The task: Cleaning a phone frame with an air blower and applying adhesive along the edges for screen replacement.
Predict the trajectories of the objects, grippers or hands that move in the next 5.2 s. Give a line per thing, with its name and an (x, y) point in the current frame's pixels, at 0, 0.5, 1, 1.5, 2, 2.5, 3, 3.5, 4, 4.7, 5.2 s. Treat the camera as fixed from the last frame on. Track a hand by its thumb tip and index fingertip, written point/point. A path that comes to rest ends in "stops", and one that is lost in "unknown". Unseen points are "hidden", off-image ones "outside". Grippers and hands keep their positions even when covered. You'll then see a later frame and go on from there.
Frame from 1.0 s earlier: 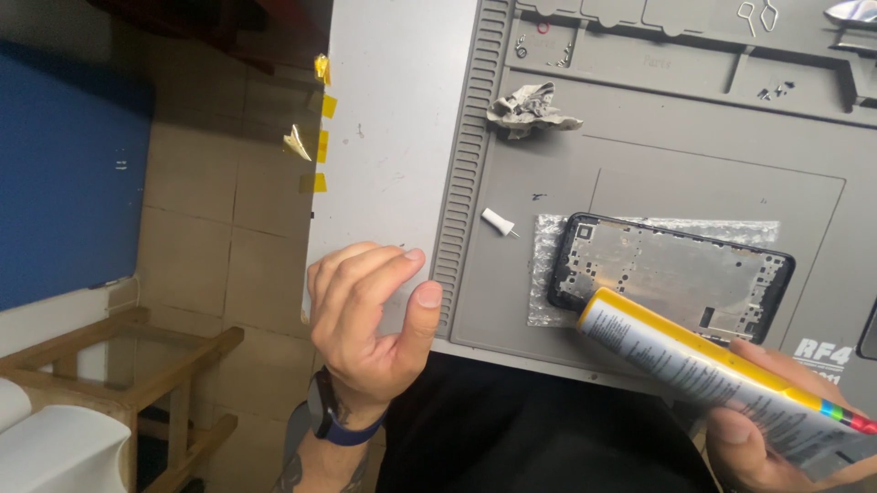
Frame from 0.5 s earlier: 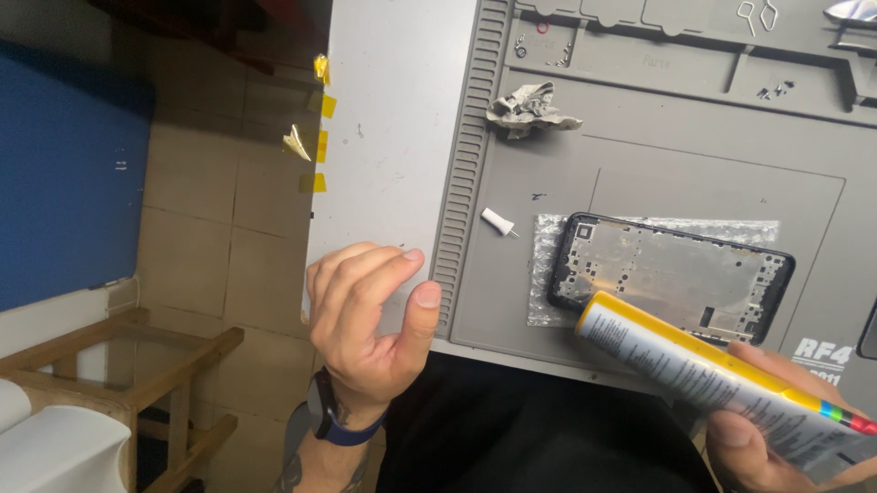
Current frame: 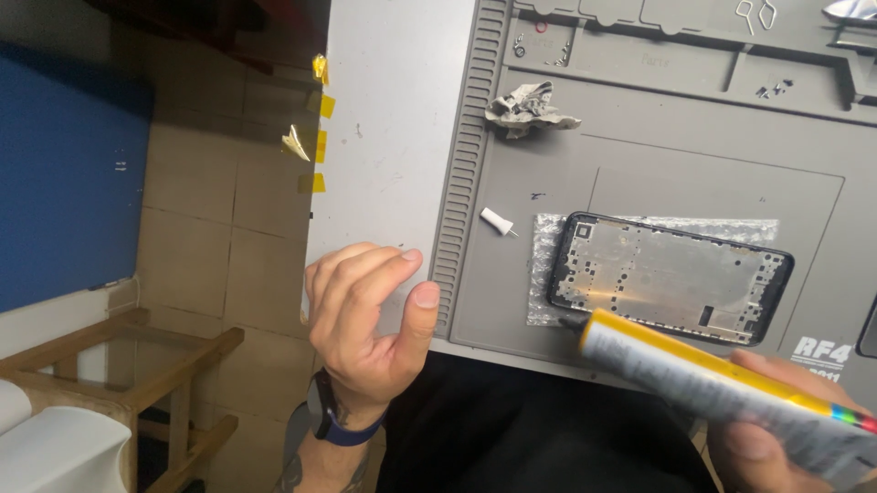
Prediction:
yellow adhesive tube: (726, 393) (557, 417) (374, 384) (444, 401) (440, 413) (358, 379) (407, 393) (424, 410) (428, 418) (432, 427) (437, 431)
crumpled stained tissue: (528, 111) (528, 111) (504, 214) (462, 396) outside (675, 74) (623, 134) stops
small white cap with pin: (497, 220) (497, 220) (497, 220) (497, 220) (497, 220) (497, 220) (484, 297) (489, 371) (494, 382) (493, 412) (509, 456)
left hand: (424, 284)/(416, 265) outside/(528, 334) (396, 406)/(412, 326) (483, 442)/(490, 366) (489, 465)/(487, 368) (397, 407)/(397, 334) (449, 431)/(437, 351) (462, 461)/(456, 358) (470, 476)/(460, 377) (473, 485)/(464, 383) (485, 482)/(474, 382)
right hand: (731, 420)/(748, 355) (595, 424)/(583, 362) (557, 133)/(508, 106) (489, 409)/(451, 373) (689, 160)/(761, 116) (566, 155)/(577, 137) (496, 306)/(472, 262) (505, 373)/(498, 351) (513, 387)/(503, 358) (519, 417)/(505, 378) (531, 473)/(520, 439)

